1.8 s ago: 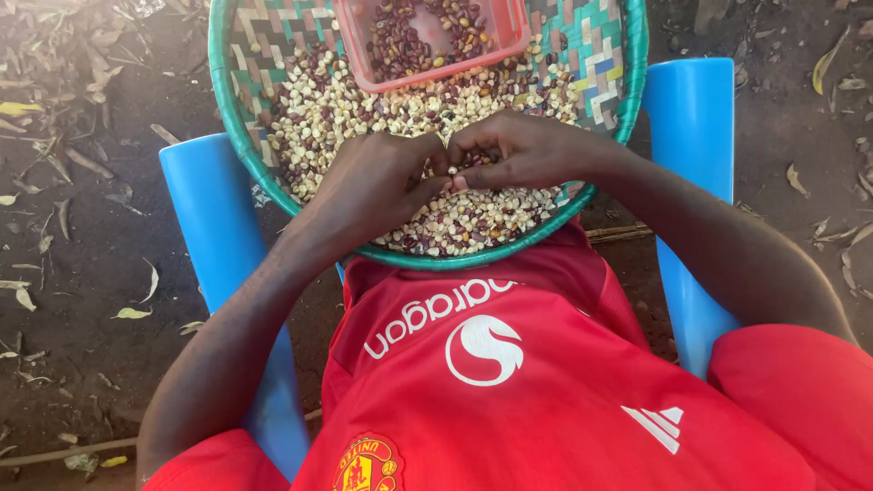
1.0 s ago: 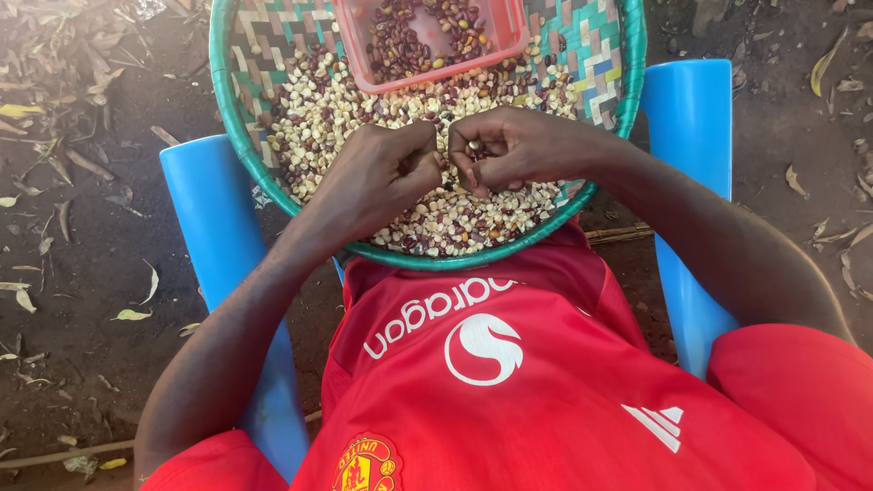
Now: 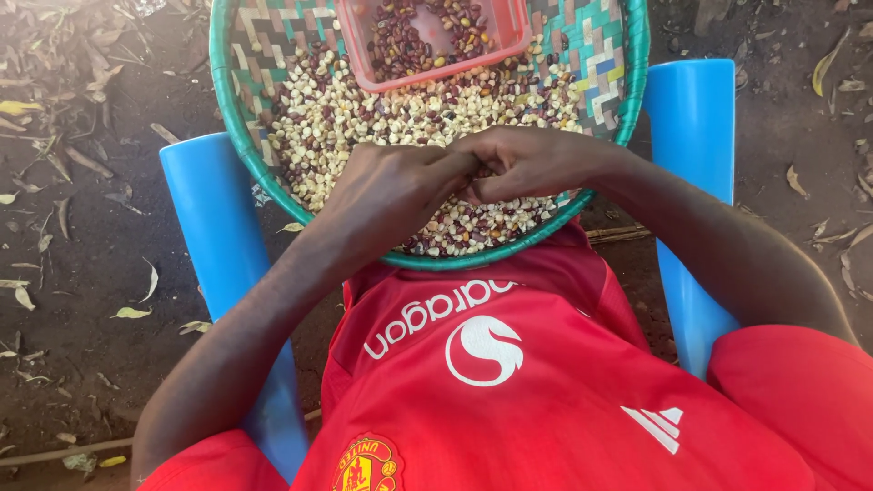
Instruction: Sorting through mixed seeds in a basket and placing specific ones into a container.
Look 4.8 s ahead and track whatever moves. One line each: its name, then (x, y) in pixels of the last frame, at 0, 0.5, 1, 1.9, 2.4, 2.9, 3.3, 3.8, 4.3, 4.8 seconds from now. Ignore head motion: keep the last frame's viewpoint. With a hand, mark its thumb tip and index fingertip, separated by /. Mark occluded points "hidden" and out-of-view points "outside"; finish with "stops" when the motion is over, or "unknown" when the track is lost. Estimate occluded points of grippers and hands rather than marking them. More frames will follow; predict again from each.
handful of dark red beans: (482, 150) (488, 148) (494, 147) (495, 146) (510, 137) (500, 127) (510, 113) (501, 123) (516, 109) (511, 133)
left hand: (456, 172)/(464, 172) (460, 183)/(460, 175) (397, 144)/(400, 137) (436, 178)/(438, 171) (432, 154)/(413, 161) (434, 154)/(412, 169) (423, 146)/(423, 147) (423, 157)/(432, 157) (442, 178)/(437, 171) (446, 171)/(430, 167)
right hand: (482, 191)/(455, 196) (477, 195)/(448, 202) (472, 175)/(467, 179) (480, 177)/(473, 170) (485, 118)/(473, 152) (490, 151)/(469, 148) (486, 139)/(482, 133) (480, 150)/(477, 144) (499, 134)/(502, 122) (488, 167)/(489, 159)

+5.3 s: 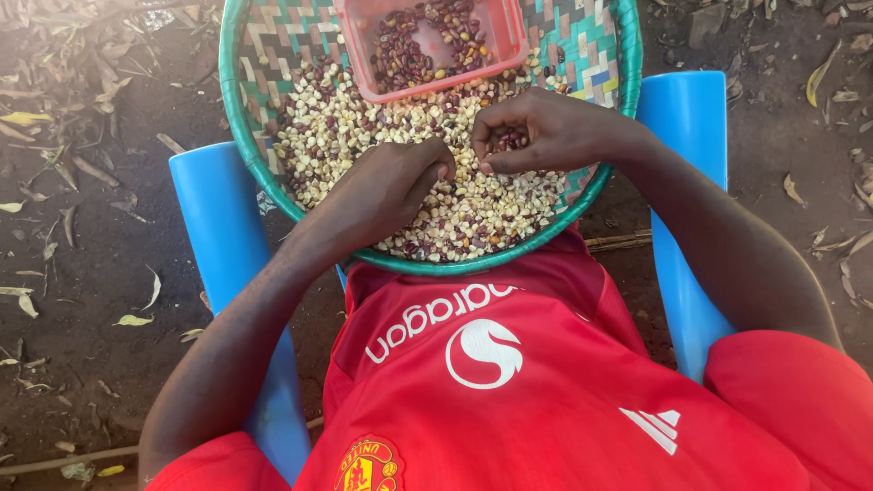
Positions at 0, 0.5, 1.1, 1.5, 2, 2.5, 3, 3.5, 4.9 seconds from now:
handful of dark red beans: (507, 139) (507, 139) (506, 138) (506, 140) (501, 160) (504, 159) (505, 162) (509, 162) (513, 148)
left hand: (437, 173)/(442, 171) (433, 170)/(439, 168) (437, 200)/(440, 194) (438, 198)/(440, 186) (441, 210)/(443, 199) (443, 209)/(438, 198) (447, 201)/(440, 196) (445, 193)/(445, 182) (431, 190)/(431, 185)
right hand: (492, 169)/(486, 165) (491, 174)/(488, 165) (485, 165)/(482, 163) (479, 162)/(480, 165) (483, 194)/(481, 182) (487, 192)/(485, 183) (487, 195)/(486, 190) (495, 196)/(496, 187) (498, 174)/(499, 171)

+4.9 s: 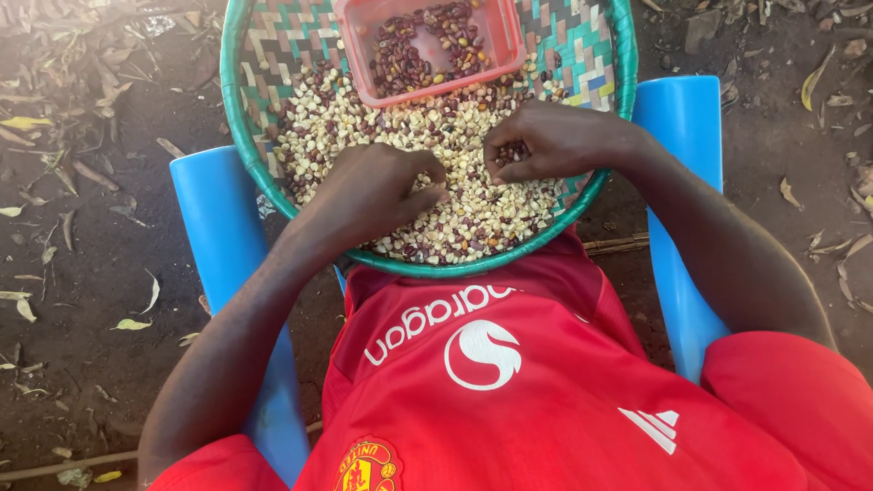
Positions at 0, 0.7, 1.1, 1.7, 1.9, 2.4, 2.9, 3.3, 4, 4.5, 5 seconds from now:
handful of dark red beans: (511, 151) (506, 152) (507, 146) (509, 150) (513, 155) (510, 171) (514, 156) (501, 181) (510, 158) (499, 173) (506, 169)
left hand: (431, 192)/(432, 187) (438, 201)/(431, 193) (444, 197)/(443, 184) (440, 197)/(444, 180) (433, 196)/(435, 183) (437, 212)/(441, 202) (445, 193)/(430, 190) (439, 174)/(440, 170) (460, 214)/(467, 204) (451, 193)/(449, 183) (452, 176)/(449, 182)
right hand: (497, 177)/(498, 174) (485, 178)/(490, 178) (501, 167)/(486, 170) (493, 168)/(487, 170) (493, 180)/(495, 182) (492, 203)/(494, 202) (496, 179)/(495, 180) (486, 213)/(483, 207) (490, 182)/(487, 183) (483, 198)/(478, 193) (488, 203)/(491, 197)

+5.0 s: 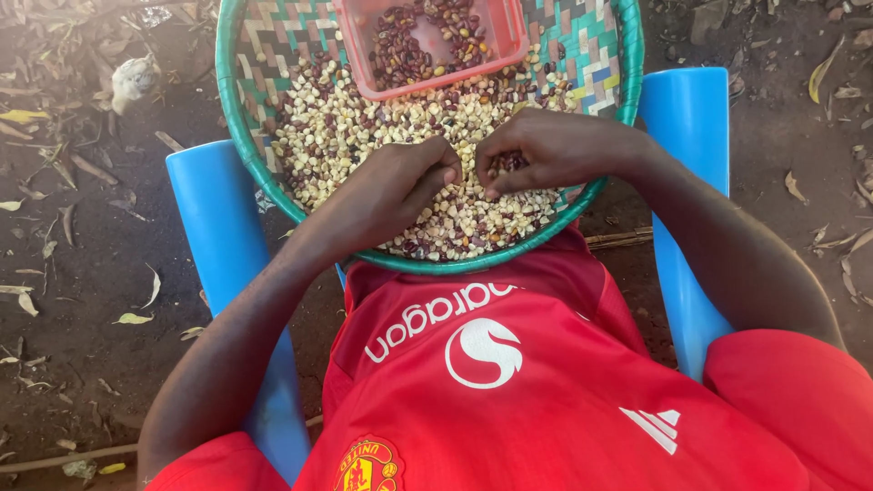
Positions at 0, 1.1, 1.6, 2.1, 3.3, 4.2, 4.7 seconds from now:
handful of dark red beans: (506, 162) (500, 159) (510, 161) (507, 146) (482, 186) (492, 193) (504, 162)
left hand: (450, 170)/(447, 176) (449, 175)/(435, 183) (444, 205)/(453, 189) (447, 212)/(450, 201) (436, 223)/(435, 211) (440, 213)/(429, 218) (442, 161)/(435, 179)
right hand: (488, 197)/(491, 191) (476, 181)/(470, 184) (481, 140)/(481, 174) (487, 169)/(486, 177) (468, 212)/(458, 211) (475, 215)/(467, 220) (490, 144)/(473, 165)

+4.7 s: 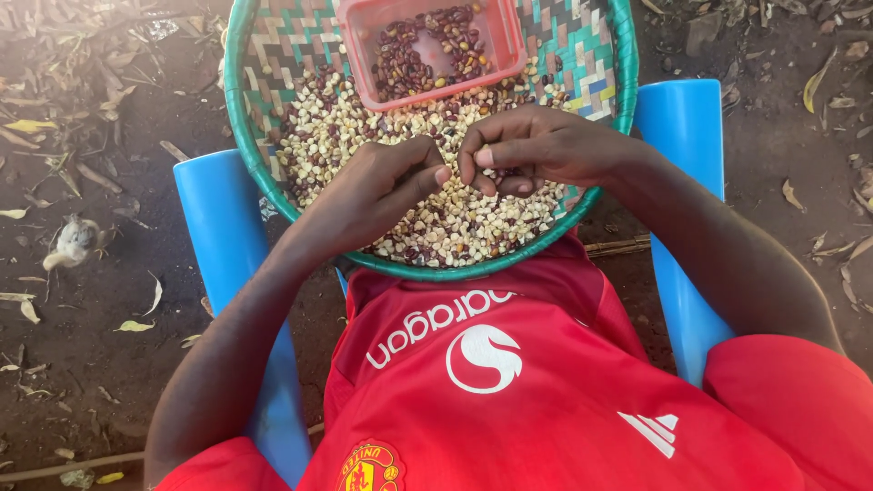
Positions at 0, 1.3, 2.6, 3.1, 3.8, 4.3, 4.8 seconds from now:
handful of dark red beans: (502, 170) (495, 153) hidden (487, 59) (463, 47) hidden hidden
left hand: (441, 170)/(434, 188) (426, 162)/(438, 170) (478, 177)/(517, 160) (446, 268)/(472, 204) (371, 203)/(395, 183) (387, 185)/(394, 168) (431, 201)/(437, 185)
right hand: (488, 154)/(471, 173) (476, 172)/(459, 182) (463, 216)/(442, 193) (471, 69)/(466, 73) (554, 165)/(533, 128) (485, 171)/(442, 153) (477, 191)/(464, 182)

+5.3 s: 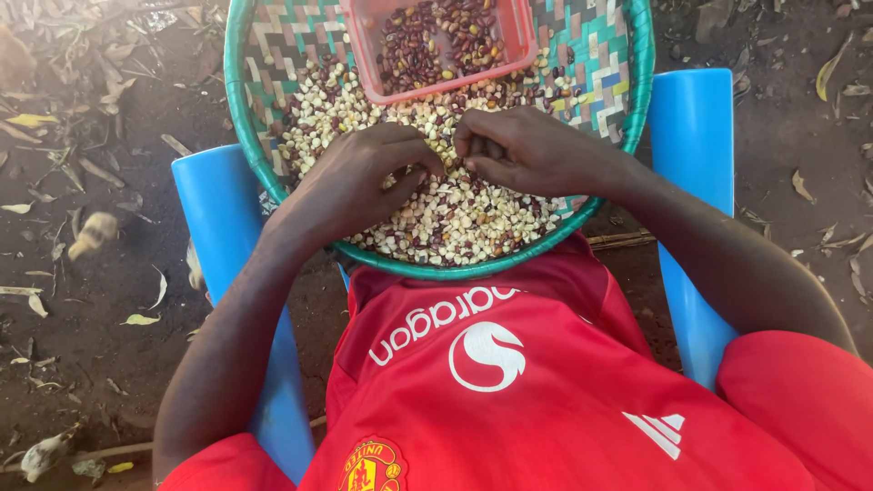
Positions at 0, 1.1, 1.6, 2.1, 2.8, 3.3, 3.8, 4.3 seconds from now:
left hand: (419, 176)/(428, 179) (403, 199)/(408, 188) (414, 178)/(424, 169) (407, 159)/(417, 164) (419, 192)/(434, 178) (423, 180)/(419, 179) (408, 168)/(429, 173) (407, 161)/(426, 166)
right hand: (474, 163)/(458, 151) (464, 177)/(451, 168) (464, 180)/(442, 163) (466, 176)/(447, 154) (472, 177)/(458, 166) (473, 176)/(461, 161) (481, 162)/(478, 159) (477, 180)/(475, 179)

